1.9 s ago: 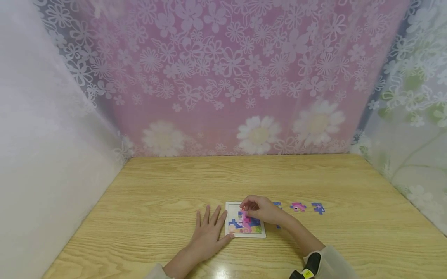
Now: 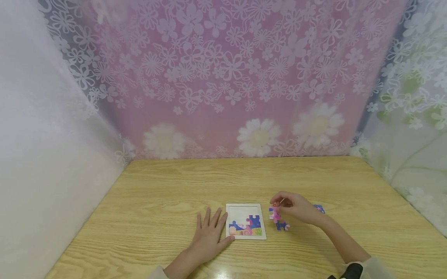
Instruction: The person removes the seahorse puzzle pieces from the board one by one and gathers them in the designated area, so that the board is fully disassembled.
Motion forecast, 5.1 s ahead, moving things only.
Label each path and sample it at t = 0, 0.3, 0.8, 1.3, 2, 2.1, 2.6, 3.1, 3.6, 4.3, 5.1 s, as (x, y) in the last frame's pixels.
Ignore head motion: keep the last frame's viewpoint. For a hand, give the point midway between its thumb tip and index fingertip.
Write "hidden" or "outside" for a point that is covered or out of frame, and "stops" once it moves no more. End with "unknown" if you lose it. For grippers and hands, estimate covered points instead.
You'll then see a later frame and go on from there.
pink puzzle piece: (275, 215) (286, 217) (300, 220) (305, 223) stops
right hand: (277, 206) (288, 207) (302, 210) (308, 212) (308, 217) stops

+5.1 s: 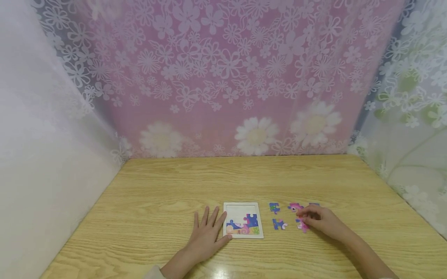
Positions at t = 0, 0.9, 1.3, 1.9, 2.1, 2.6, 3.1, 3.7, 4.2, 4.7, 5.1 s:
blue puzzle piece with a pink edge: (251, 220) (251, 220) (251, 220) (251, 220) (251, 220) (251, 220) (251, 220) (251, 219) (251, 219) (252, 216) (259, 211)
right hand: (304, 216) (281, 206) (263, 207) (252, 211) (254, 212) (255, 217) (255, 217) (255, 216) (255, 215) (256, 213) (262, 210)

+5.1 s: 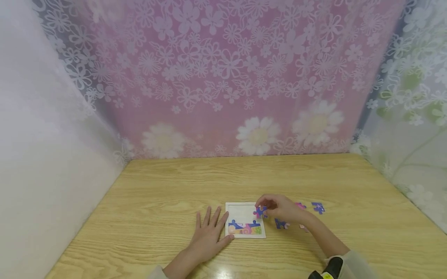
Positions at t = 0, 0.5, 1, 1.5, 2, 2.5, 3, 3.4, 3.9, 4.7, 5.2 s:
blue puzzle piece with a pink edge: (261, 212) (278, 210) (294, 211) (309, 212) (320, 215) (325, 219) (326, 222) stops
right hand: (264, 210) (282, 207) (297, 207) (311, 207) (322, 209) (328, 212) (328, 216) stops

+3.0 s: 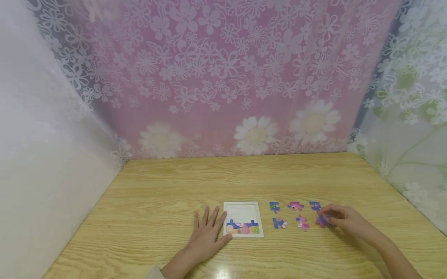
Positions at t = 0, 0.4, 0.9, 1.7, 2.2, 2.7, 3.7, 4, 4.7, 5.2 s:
right hand: (326, 215) (325, 216) (325, 217) (326, 217) (326, 218) (325, 218) (311, 210) (293, 209) (254, 208) (238, 212)

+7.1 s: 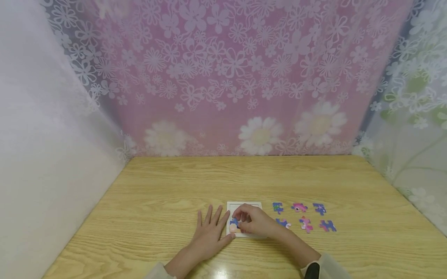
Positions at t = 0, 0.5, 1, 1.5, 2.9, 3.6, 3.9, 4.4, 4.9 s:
blue and peach corner puzzle piece: (235, 226) (235, 226) (236, 222) (252, 220) (288, 236) (287, 243) stops
right hand: (240, 220) (240, 219) (241, 215) (256, 212) (292, 228) (291, 235) stops

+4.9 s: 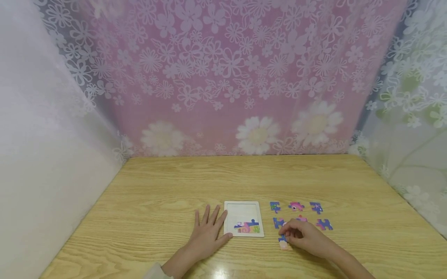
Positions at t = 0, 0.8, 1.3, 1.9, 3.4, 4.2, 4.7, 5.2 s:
right hand: (287, 235) (288, 235) (288, 234) (284, 227) (248, 222) stops

